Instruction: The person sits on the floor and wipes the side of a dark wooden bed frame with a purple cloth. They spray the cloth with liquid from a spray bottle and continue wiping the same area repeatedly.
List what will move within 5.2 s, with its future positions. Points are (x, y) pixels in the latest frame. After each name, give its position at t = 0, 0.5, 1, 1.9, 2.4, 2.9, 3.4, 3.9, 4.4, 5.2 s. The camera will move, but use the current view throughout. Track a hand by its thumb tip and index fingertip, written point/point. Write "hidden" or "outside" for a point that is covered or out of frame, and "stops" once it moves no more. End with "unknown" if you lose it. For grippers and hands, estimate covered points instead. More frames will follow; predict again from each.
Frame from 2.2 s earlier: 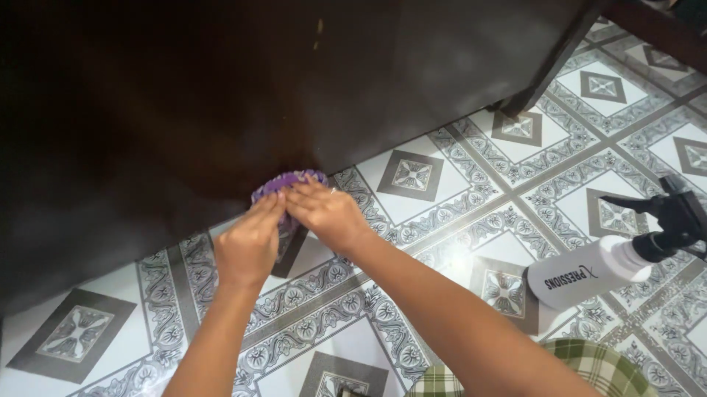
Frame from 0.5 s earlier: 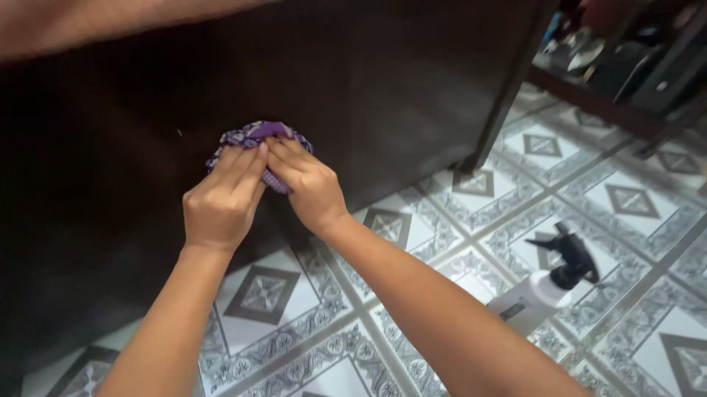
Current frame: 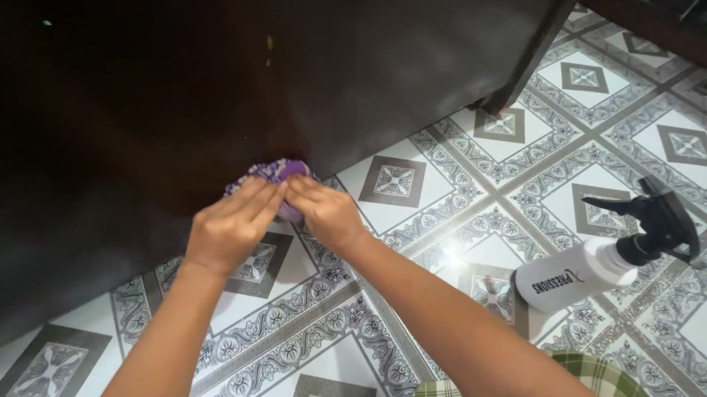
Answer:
purple patterned cloth: (273, 183) (278, 232) (309, 318) (313, 341) (341, 333) (349, 332) (384, 295) (404, 266) (420, 253) (394, 255)
left hand: (265, 201)/(280, 185) (275, 262)/(273, 231) (285, 323)/(263, 303) (297, 354)/(283, 313) (330, 348)/(305, 324) (337, 353)/(334, 337) (366, 295)/(368, 288) (389, 254)/(387, 247) (404, 255)/(395, 236) (392, 278)/(374, 259)
right hand: (302, 197)/(287, 184) (309, 241)/(288, 223) (327, 324)/(322, 304) (351, 322)/(346, 305) (361, 332)/(360, 312) (376, 329)/(371, 318) (390, 312)/(400, 284) (408, 299)/(421, 259) (431, 272)/(442, 247) (450, 308)/(476, 282)

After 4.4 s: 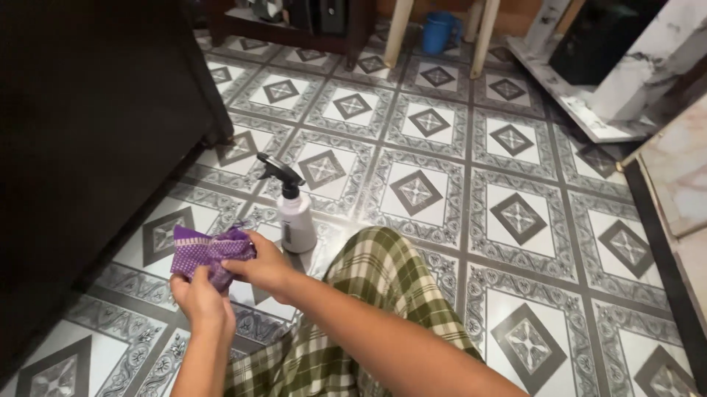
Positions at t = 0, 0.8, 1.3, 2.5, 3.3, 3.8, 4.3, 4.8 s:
purple patterned cloth: (211, 255) (202, 271) (190, 272) (211, 259) (175, 270) (177, 274) (188, 276) (183, 273)
white spray bottle with black trigger: (295, 213) (295, 213) (295, 213) (281, 257) (267, 267) (268, 272) (267, 259) (311, 207)
left hand: (207, 265)/(191, 257) (213, 290)/(195, 287) (278, 260)/(221, 219) (242, 282)/(215, 247) (158, 273)/(158, 261) (156, 276)/(155, 262) (166, 278)/(168, 264) (157, 276)/(161, 261)
right hand: (227, 262)/(232, 239) (258, 276)/(267, 245) (310, 213)/(337, 177) (288, 267)/(248, 238) (278, 270)/(239, 253) (286, 275)/(256, 267) (284, 261)/(251, 247) (301, 187)/(298, 159)

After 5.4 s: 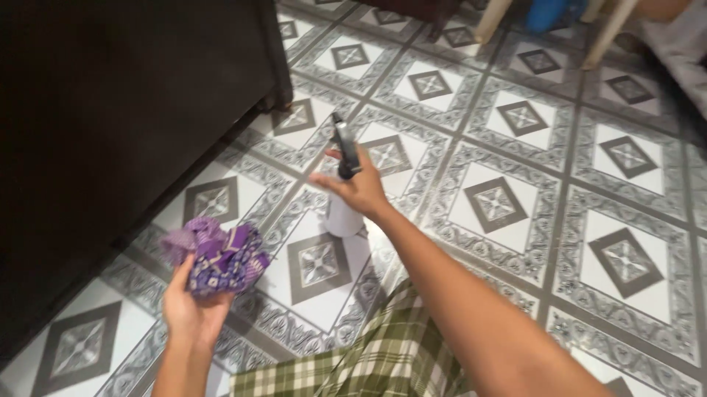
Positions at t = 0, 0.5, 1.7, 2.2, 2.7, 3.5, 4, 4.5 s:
purple patterned cloth: (217, 257) (224, 243) (265, 257) (248, 265) (189, 229) (235, 207) (236, 195) (219, 151)
white spray bottle with black trigger: (346, 190) (346, 176) (344, 165) stops
left hand: (191, 257)/(196, 244) (202, 243)/(213, 235) (238, 263)/(255, 251) (208, 269)/(202, 244) (139, 251)/(144, 219) (201, 218)/(197, 212) (190, 201)/(182, 186) (104, 147)/(108, 122)
right hand: (317, 177)/(339, 137) (329, 210)/(354, 182) (294, 235)/(269, 242) (269, 243)/(241, 250) (216, 220)/(182, 212) (253, 182)/(204, 200) (248, 171)/(210, 179) (234, 131)/(200, 133)

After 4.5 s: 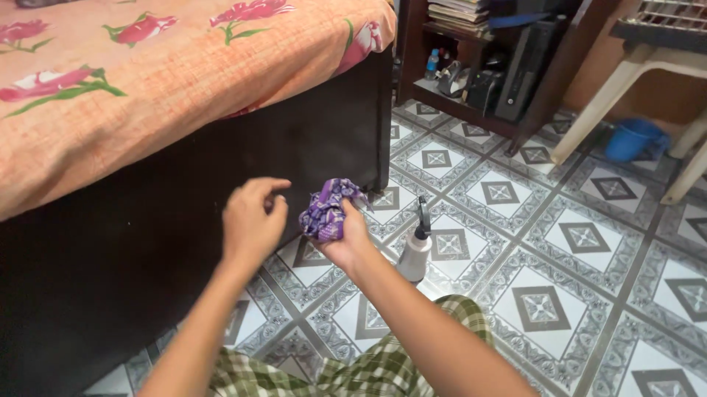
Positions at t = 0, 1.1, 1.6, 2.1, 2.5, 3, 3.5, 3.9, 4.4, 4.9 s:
purple patterned cloth: (330, 210) (290, 171) (222, 158) (230, 150) (271, 118) (284, 124) (291, 118) (208, 129) (257, 110) (164, 150)
left hand: (280, 200)/(286, 186) (242, 185)/(246, 150) (214, 202)/(222, 165) (221, 204)/(229, 173) (192, 198)/(175, 170) (189, 199)/(169, 167) (188, 191)/(170, 170) (185, 189)/(166, 165) (187, 188)/(171, 160) (163, 211)/(130, 176)
right hand: (344, 198)/(322, 196) (286, 169)/(303, 171) (216, 184)/(212, 160) (217, 179)/(213, 154) (262, 142)/(266, 119) (262, 150)/(269, 125) (274, 154)/(271, 120) (225, 145)/(201, 128) (254, 135)/(265, 115) (186, 170)/(160, 155)

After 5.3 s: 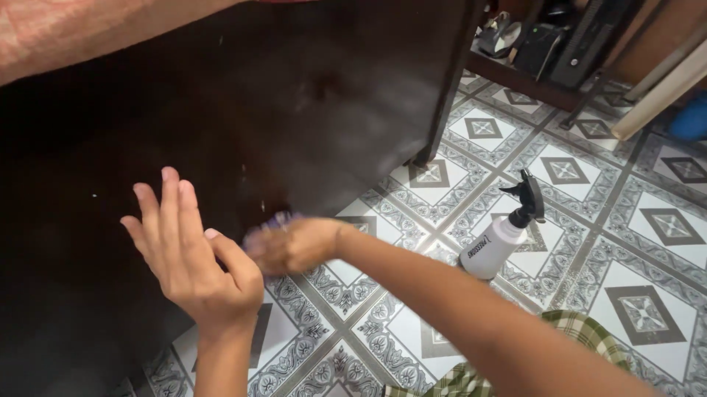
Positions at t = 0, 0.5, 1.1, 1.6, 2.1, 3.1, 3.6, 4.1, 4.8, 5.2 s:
purple patterned cloth: (271, 232) (209, 199) (216, 130) (204, 159) (181, 86) (216, 71) (284, 201) (271, 183) (250, 54) (250, 119)
left hand: (208, 235)/(180, 183) (208, 246)/(188, 199) (236, 241)/(236, 219) (225, 213)/(191, 182) (224, 141)/(203, 94) (221, 105)/(201, 55) (275, 225)/(277, 201) (276, 211)/(268, 178) (242, 108)/(230, 53) (252, 154)/(249, 144)
right hand: (278, 261)/(256, 264) (243, 226)/(222, 226) (260, 138)/(213, 93) (247, 160)/(214, 138) (233, 113)/(200, 71) (237, 121)/(219, 63) (301, 220)/(284, 201) (300, 191)/(286, 180) (253, 95)/(236, 36) (276, 148)/(258, 124)

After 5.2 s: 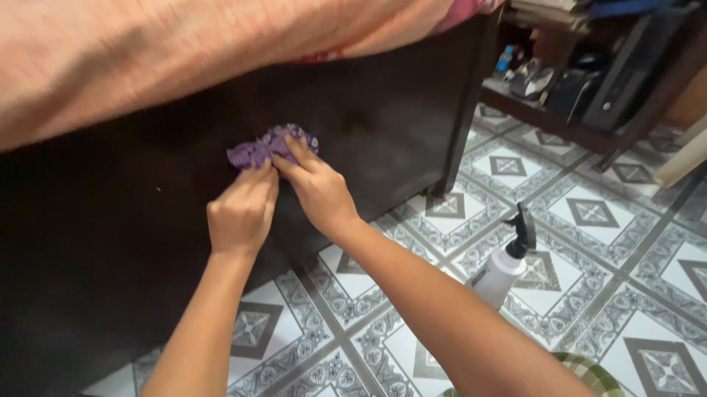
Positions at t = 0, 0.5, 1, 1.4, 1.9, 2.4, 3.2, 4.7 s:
purple patterned cloth: (272, 148) (304, 252) (286, 226) (241, 125) (248, 170) (287, 263) (284, 238) (300, 198)
left hand: (270, 176)/(269, 167) (292, 281)/(301, 269) (271, 252)/(279, 228) (202, 147)/(212, 112) (241, 203)/(246, 184) (273, 296)/(284, 277) (274, 266)/(278, 255) (281, 224)/(288, 215)
right hand: (292, 172)/(278, 152) (324, 270)/(308, 258) (300, 238)/(285, 218) (249, 133)/(226, 107) (271, 197)/(253, 179) (301, 282)/(291, 272) (298, 252)/(289, 246) (320, 228)/(300, 207)

